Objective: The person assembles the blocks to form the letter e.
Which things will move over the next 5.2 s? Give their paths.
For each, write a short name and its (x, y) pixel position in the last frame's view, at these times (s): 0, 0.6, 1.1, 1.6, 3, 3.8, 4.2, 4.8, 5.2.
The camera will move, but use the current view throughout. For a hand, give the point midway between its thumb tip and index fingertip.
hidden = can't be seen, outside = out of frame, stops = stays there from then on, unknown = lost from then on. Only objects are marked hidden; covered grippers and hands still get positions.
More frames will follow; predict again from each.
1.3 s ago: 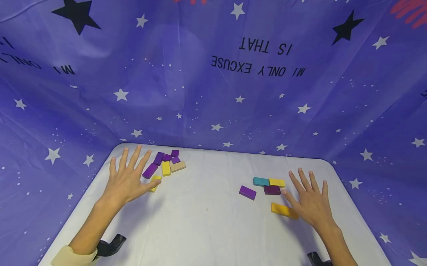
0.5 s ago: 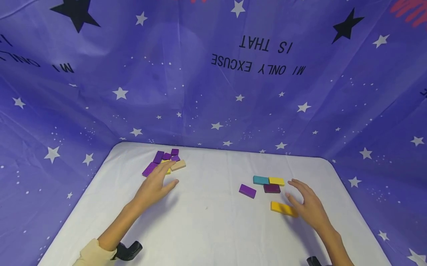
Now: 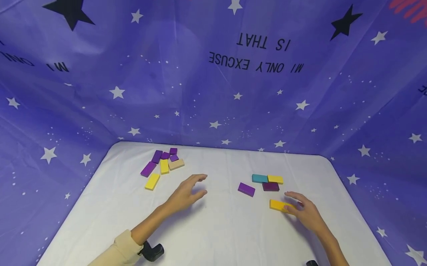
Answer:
purple block: (246, 190) (246, 190) (246, 190) (247, 189) (214, 192) (210, 197) stops
long orange-yellow block: (282, 206) (283, 206) (283, 206) (283, 206) (283, 206) (283, 206) (280, 203) (256, 198) (242, 197)
left hand: (205, 185) (225, 189) (238, 185) (245, 188) (211, 193) (206, 198) stops
right hand: (285, 200) (282, 206) (282, 206) (281, 207) (282, 207) (281, 207) (280, 204) (256, 199) (241, 198)

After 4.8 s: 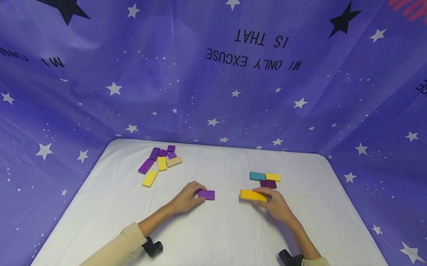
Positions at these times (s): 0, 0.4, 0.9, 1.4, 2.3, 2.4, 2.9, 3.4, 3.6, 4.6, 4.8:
long orange-yellow block: (254, 196) (239, 194) (229, 195) stops
left hand: (204, 196) (204, 196) (204, 196) (205, 196) (205, 194) (205, 193) (207, 197) (210, 203) (210, 204) (211, 206) (211, 208)
right hand: (253, 197) (238, 196) (228, 196) stops

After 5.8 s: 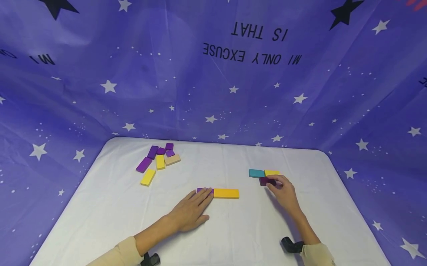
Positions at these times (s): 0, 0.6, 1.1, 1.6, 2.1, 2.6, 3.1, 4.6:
dark maroon block: (268, 181) (267, 182) (263, 186) (247, 184) (237, 181) stops
right hand: (266, 182) (273, 184) (267, 189) (251, 188) (241, 185) stops

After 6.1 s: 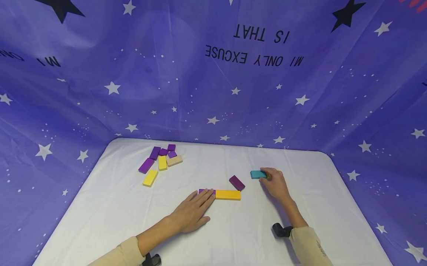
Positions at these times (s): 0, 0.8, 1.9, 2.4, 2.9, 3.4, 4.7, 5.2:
teal block: (258, 174) (256, 177) (232, 168) (225, 170) (223, 173) stops
right hand: (261, 174) (260, 178) (235, 171) (228, 172) (226, 174) stops

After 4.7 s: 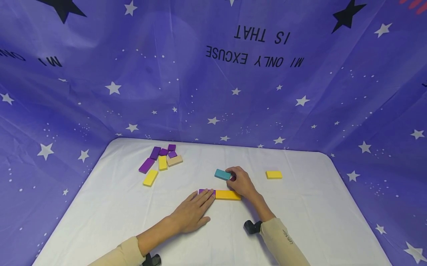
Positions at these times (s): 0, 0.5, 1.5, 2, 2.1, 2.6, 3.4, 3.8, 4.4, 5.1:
short yellow block: (274, 175) (274, 175) (274, 175) (274, 174) (274, 174) (273, 175) (249, 169) (234, 169) (215, 168) (209, 169)
right hand: (226, 177) (226, 177) (264, 172) (274, 173) (276, 174) (278, 176) (252, 171) (238, 170) (218, 168) (211, 169)

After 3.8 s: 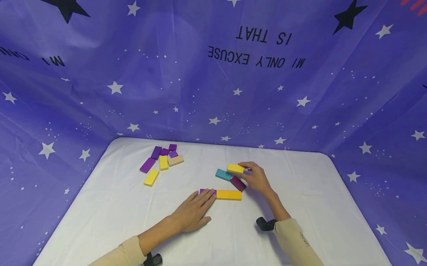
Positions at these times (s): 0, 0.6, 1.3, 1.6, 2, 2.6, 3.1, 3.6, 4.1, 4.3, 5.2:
short yellow block: (236, 169) (216, 167) (210, 169) (209, 170) stops
right hand: (238, 170) (219, 168) (212, 169) (211, 170) (210, 171) (212, 172) (213, 172) (213, 172) (212, 172) (213, 172) (231, 173)

